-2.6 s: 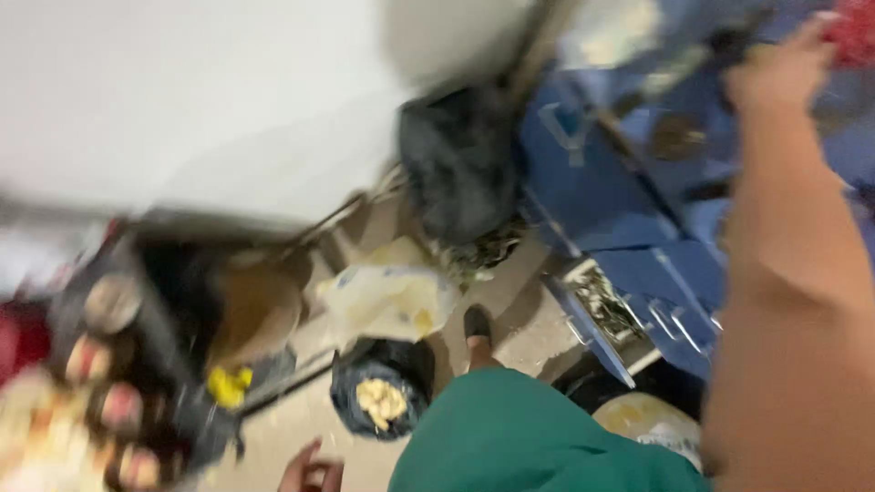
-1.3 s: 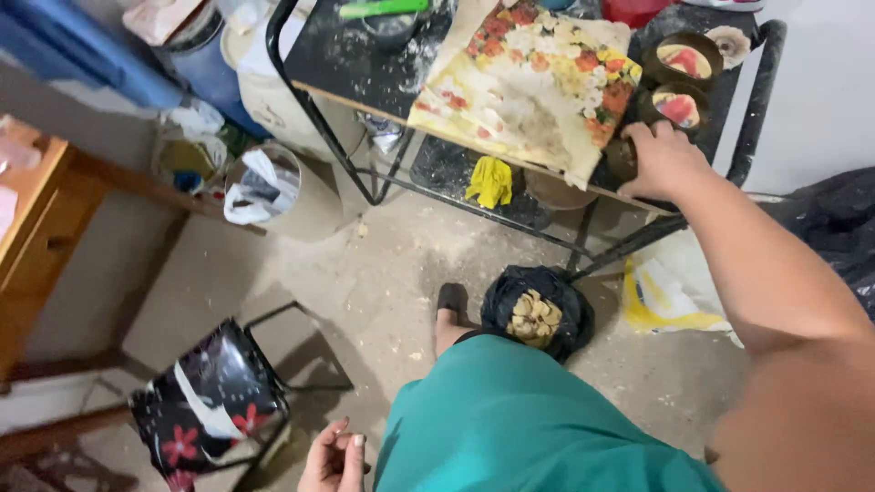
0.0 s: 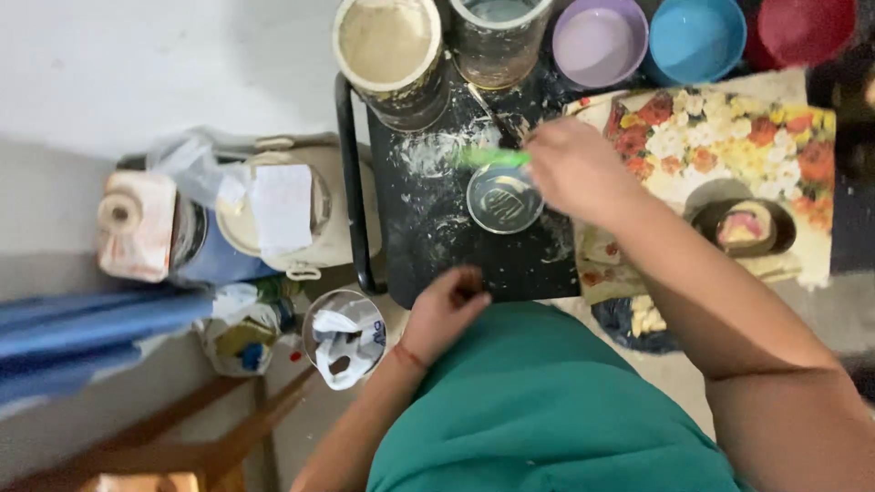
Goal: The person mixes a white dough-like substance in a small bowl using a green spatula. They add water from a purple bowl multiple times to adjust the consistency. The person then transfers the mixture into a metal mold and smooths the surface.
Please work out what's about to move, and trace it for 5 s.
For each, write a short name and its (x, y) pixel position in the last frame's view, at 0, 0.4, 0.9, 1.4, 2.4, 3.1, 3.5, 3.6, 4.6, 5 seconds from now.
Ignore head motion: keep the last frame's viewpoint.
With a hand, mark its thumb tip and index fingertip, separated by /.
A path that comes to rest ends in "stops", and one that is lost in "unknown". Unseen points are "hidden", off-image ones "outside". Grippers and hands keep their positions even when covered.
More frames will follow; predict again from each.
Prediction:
green spatula: (495, 159) (583, 222) (671, 259) (654, 312) (483, 258) (572, 258) (545, 276) (562, 295) (516, 266) (581, 262)
small clear mixing bowl: (505, 197) (527, 229) (533, 240) stops
white-rimmed powder canister: (392, 57) (392, 57) (390, 49) (408, 209) (444, 249) (445, 249) (446, 246) (445, 246) (453, 252) (441, 243)
left hand: (491, 300)/(480, 279) (495, 220)/(505, 203) (398, 102)/(360, 82) (408, 277)/(371, 248) (441, 313)/(416, 280) (440, 316)/(416, 279) (441, 313)/(416, 278) (438, 313)/(412, 280) (452, 319)/(431, 287) (444, 310)/(414, 278)
right hand: (522, 166)/(527, 161) (583, 252)/(578, 246) (669, 296)/(668, 299) (691, 340)/(695, 307) (513, 230)/(505, 227) (634, 232)/(625, 229) (574, 307)/(575, 288) (605, 305)/(600, 281) (556, 234)/(546, 233) (582, 257)/(586, 254)

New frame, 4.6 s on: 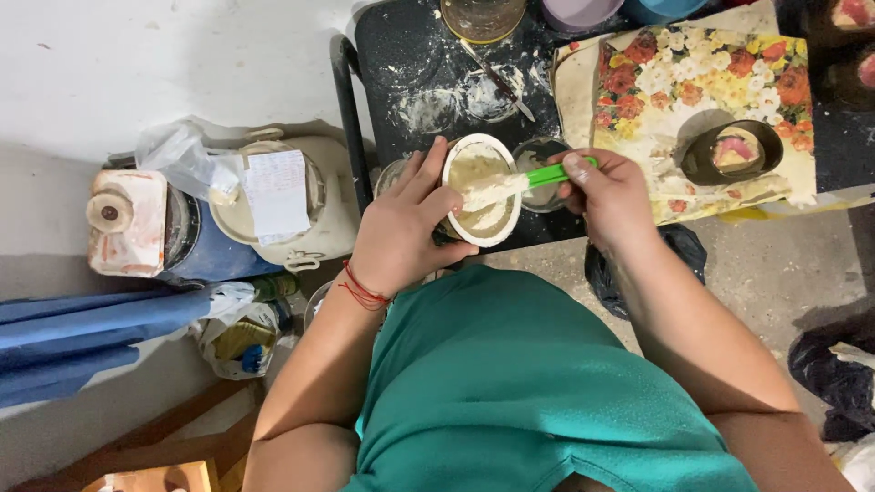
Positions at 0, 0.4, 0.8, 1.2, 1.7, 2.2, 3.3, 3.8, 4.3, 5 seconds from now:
green spatula: (536, 178) (595, 163) (588, 162) (503, 195) (530, 181) (582, 169) (501, 193) (567, 166) (579, 177) (582, 181)
white-rimmed powder canister: (466, 193) (456, 182) (455, 185) (463, 195) (467, 194) (457, 186) (464, 195) (464, 189) (440, 185) (418, 164)
left hand: (474, 246)/(453, 211) (468, 233)/(437, 201) (467, 241)/(438, 204) (478, 247)/(458, 211) (472, 249)/(454, 212) (467, 240)/(439, 205) (475, 246)/(453, 213) (473, 248)/(448, 207) (438, 241)/(409, 211) (423, 218)/(388, 189)
right hand: (568, 155)/(557, 158) (594, 173)/(598, 170) (604, 184)/(594, 167) (518, 180)/(512, 178) (558, 159)/(552, 159) (599, 171)/(593, 166) (517, 176)/(509, 172) (606, 144)/(600, 147) (590, 189)/(592, 178) (604, 169)/(595, 184)

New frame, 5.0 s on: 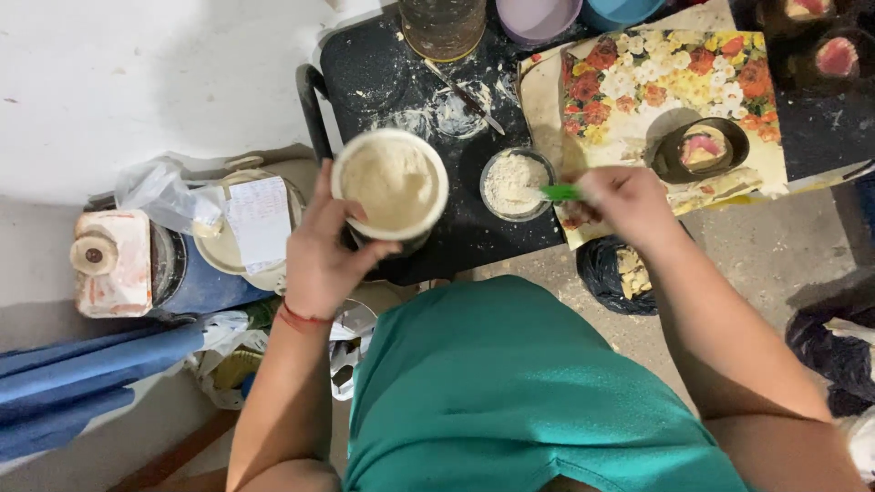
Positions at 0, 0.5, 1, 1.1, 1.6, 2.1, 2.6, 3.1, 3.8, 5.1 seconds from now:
green spatula: (554, 193) (535, 215) (535, 215) (535, 215) (535, 215) (535, 215) (535, 215) (535, 215) (535, 215) (532, 198)
small clear mixing bowl: (517, 184) (517, 184) (517, 184) (517, 184) (517, 184) (517, 184) (517, 184) (517, 184) (517, 184) (502, 175)
white-rimmed powder canister: (390, 190) (345, 67) stops
purple bowl: (539, 15) (539, 15) outside (557, 13) (572, 146) (571, 150) (570, 145) (573, 141) outside (530, 24)
left hand: (398, 244)/(359, 220) (368, 101)/(325, 94) (452, 199)/(437, 165) (465, 207)/(458, 178) (466, 205)/(457, 171) (469, 238)/(460, 199) (464, 244)/(456, 206) (463, 248)/(456, 212) (420, 249)/(425, 237) (513, 221)/(488, 142)
right hand: (573, 180)/(567, 194) (553, 133)/(549, 150) (539, 50)/(551, 42) (554, 70)/(569, 61) (581, 195)/(598, 173) (586, 198)/(599, 183) (588, 192)/(601, 181) (588, 190)/(598, 176) (531, 44)/(550, 40) (511, 203)/(504, 194)

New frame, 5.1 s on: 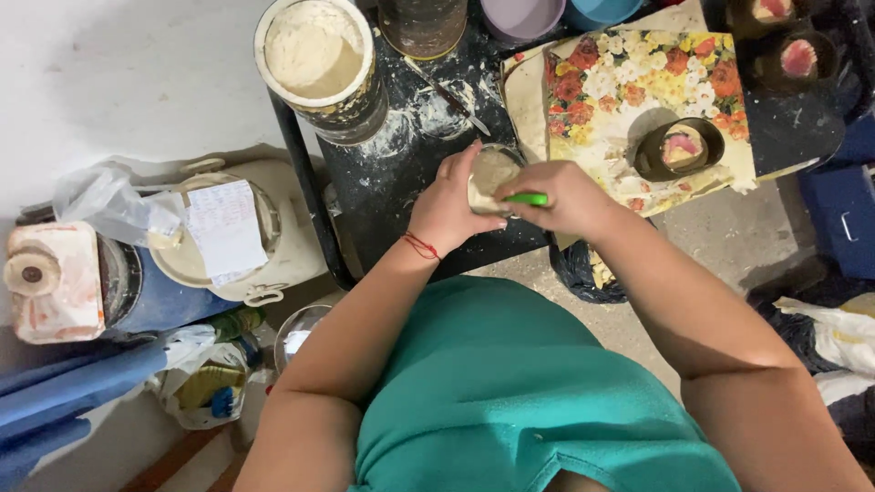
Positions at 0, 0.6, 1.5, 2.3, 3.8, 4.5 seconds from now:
green spatula: (522, 200) (525, 164) (519, 150) (519, 195) (525, 200) (525, 200)
purple bowl: (522, 14) (522, 14) (522, 14) (522, 14) (554, 127) (557, 140)
left hand: (506, 224)/(478, 143) (502, 215)/(481, 155) (498, 204)/(483, 153) (507, 219)/(480, 144) (472, 285)/(461, 234) (477, 291)/(466, 245)
right hand: (506, 207)/(498, 197) (504, 174)/(499, 168) (498, 168)/(497, 163) (505, 202)/(498, 195) (576, 174)/(585, 154) (578, 183)/(585, 169)

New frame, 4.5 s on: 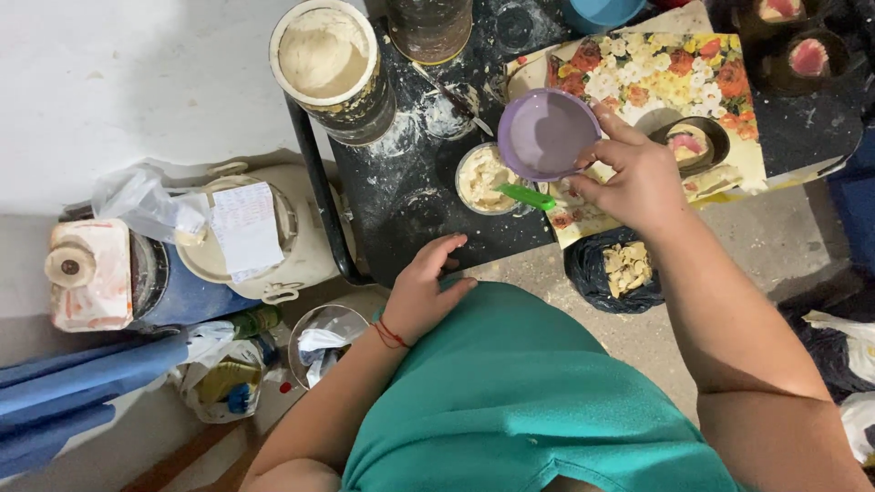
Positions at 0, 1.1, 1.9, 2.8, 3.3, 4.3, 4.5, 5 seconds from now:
purple bowl: (550, 134) (530, 21) (514, 20) (514, 20) (514, 20) (562, 101) (561, 126) (554, 135)
left hand: (473, 283)/(464, 238) (444, 282)/(435, 242) (501, 216)/(470, 131) (504, 211)/(482, 144) (503, 214)/(480, 140) (472, 269)/(457, 213) (478, 273)/(465, 217) (476, 277)/(464, 223)
right hand: (574, 178)/(580, 164) (534, 69)/(549, 63) (509, 189)/(508, 177) (508, 192)/(504, 189) (547, 204)/(509, 182) (571, 162)/(585, 141) (579, 181)/(592, 162) (572, 183)/(584, 166)

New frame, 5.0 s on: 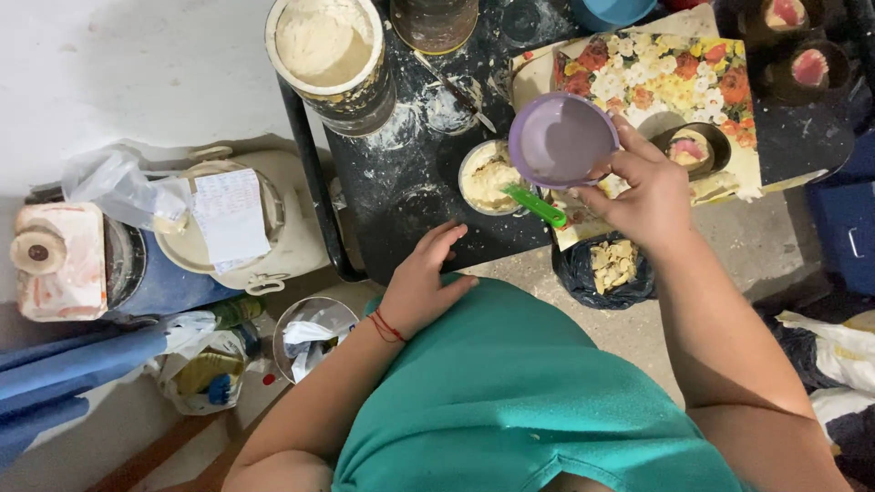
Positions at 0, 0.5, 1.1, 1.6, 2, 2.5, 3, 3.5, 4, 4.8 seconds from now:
green spatula: (533, 204) (533, 204) (533, 204) (533, 204) (533, 204) (542, 196) (555, 161) (551, 162) (574, 159) (622, 154)
small clear mixing bowl: (495, 178) (495, 178) (495, 178) (495, 178) (495, 178) (498, 175) (498, 176) (498, 175) (562, 234) (583, 193)
purple bowl: (563, 139) (564, 143) (575, 96) outside (532, 5) stops
left hand: (476, 280)/(464, 224) (472, 280)/(461, 226) (469, 281)/(458, 227) (437, 274)/(423, 226) (473, 240)/(447, 166) (507, 219)/(484, 138) (507, 215)/(481, 140) (490, 219)/(465, 133) (527, 188)/(576, 173) (557, 163)/(577, 138)
right hand: (576, 188)/(589, 171) (580, 188)/(593, 175) (587, 139)/(607, 130) (529, 28)/(542, 28) (544, 164)/(537, 111) (521, 206)/(515, 191) (531, 171)/(527, 165) (531, 157)/(532, 149) (561, 207)/(573, 202) (655, 142)/(663, 144)

